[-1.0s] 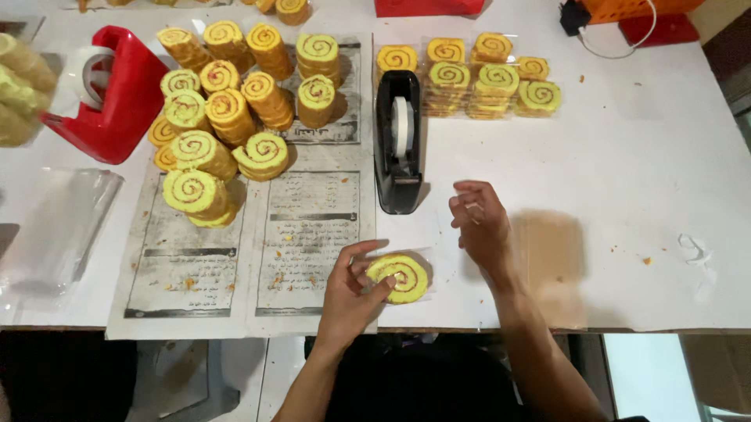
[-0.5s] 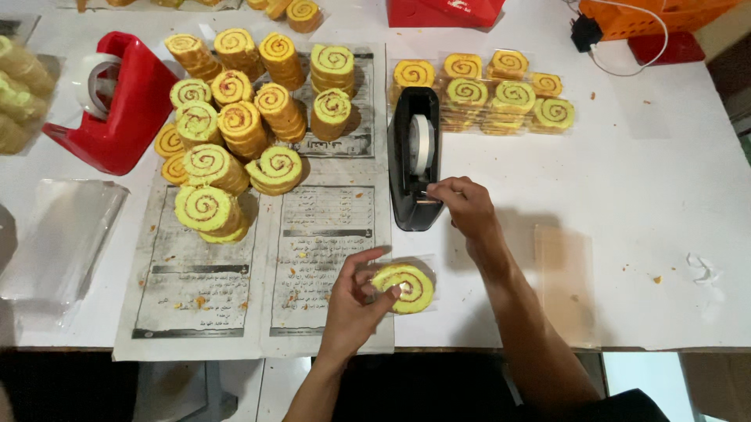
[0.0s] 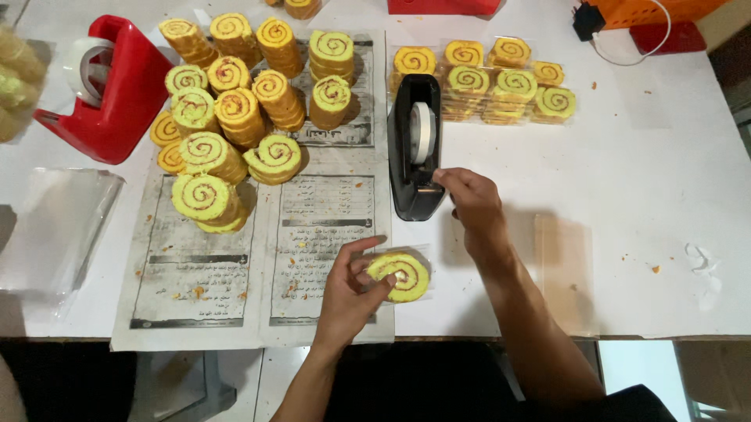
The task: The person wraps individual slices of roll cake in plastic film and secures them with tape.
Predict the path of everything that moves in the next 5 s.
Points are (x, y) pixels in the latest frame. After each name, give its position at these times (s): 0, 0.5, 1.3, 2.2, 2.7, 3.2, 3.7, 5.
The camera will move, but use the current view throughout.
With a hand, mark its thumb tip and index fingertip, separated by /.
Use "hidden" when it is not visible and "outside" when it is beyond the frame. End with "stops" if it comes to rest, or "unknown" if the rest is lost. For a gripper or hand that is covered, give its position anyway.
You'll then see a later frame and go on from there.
yellow-green roll cake slice in clear plastic film: (399, 275) (384, 277) (426, 260) (451, 256) (461, 268) (476, 284) (469, 274) (512, 257)
left hand: (395, 277)/(380, 242) (380, 276)/(358, 241) (425, 271)/(393, 231) (458, 273)/(420, 237) (461, 277)/(424, 232) (477, 293)/(448, 241) (469, 278)/(437, 236) (451, 256)/(458, 238)
right hand: (439, 173)/(430, 180) (426, 206)/(431, 211) (442, 273)/(446, 275) (462, 269)/(473, 273) (535, 260)/(517, 272) (484, 282)/(492, 242) (520, 275)/(506, 258) (534, 271)/(544, 270)

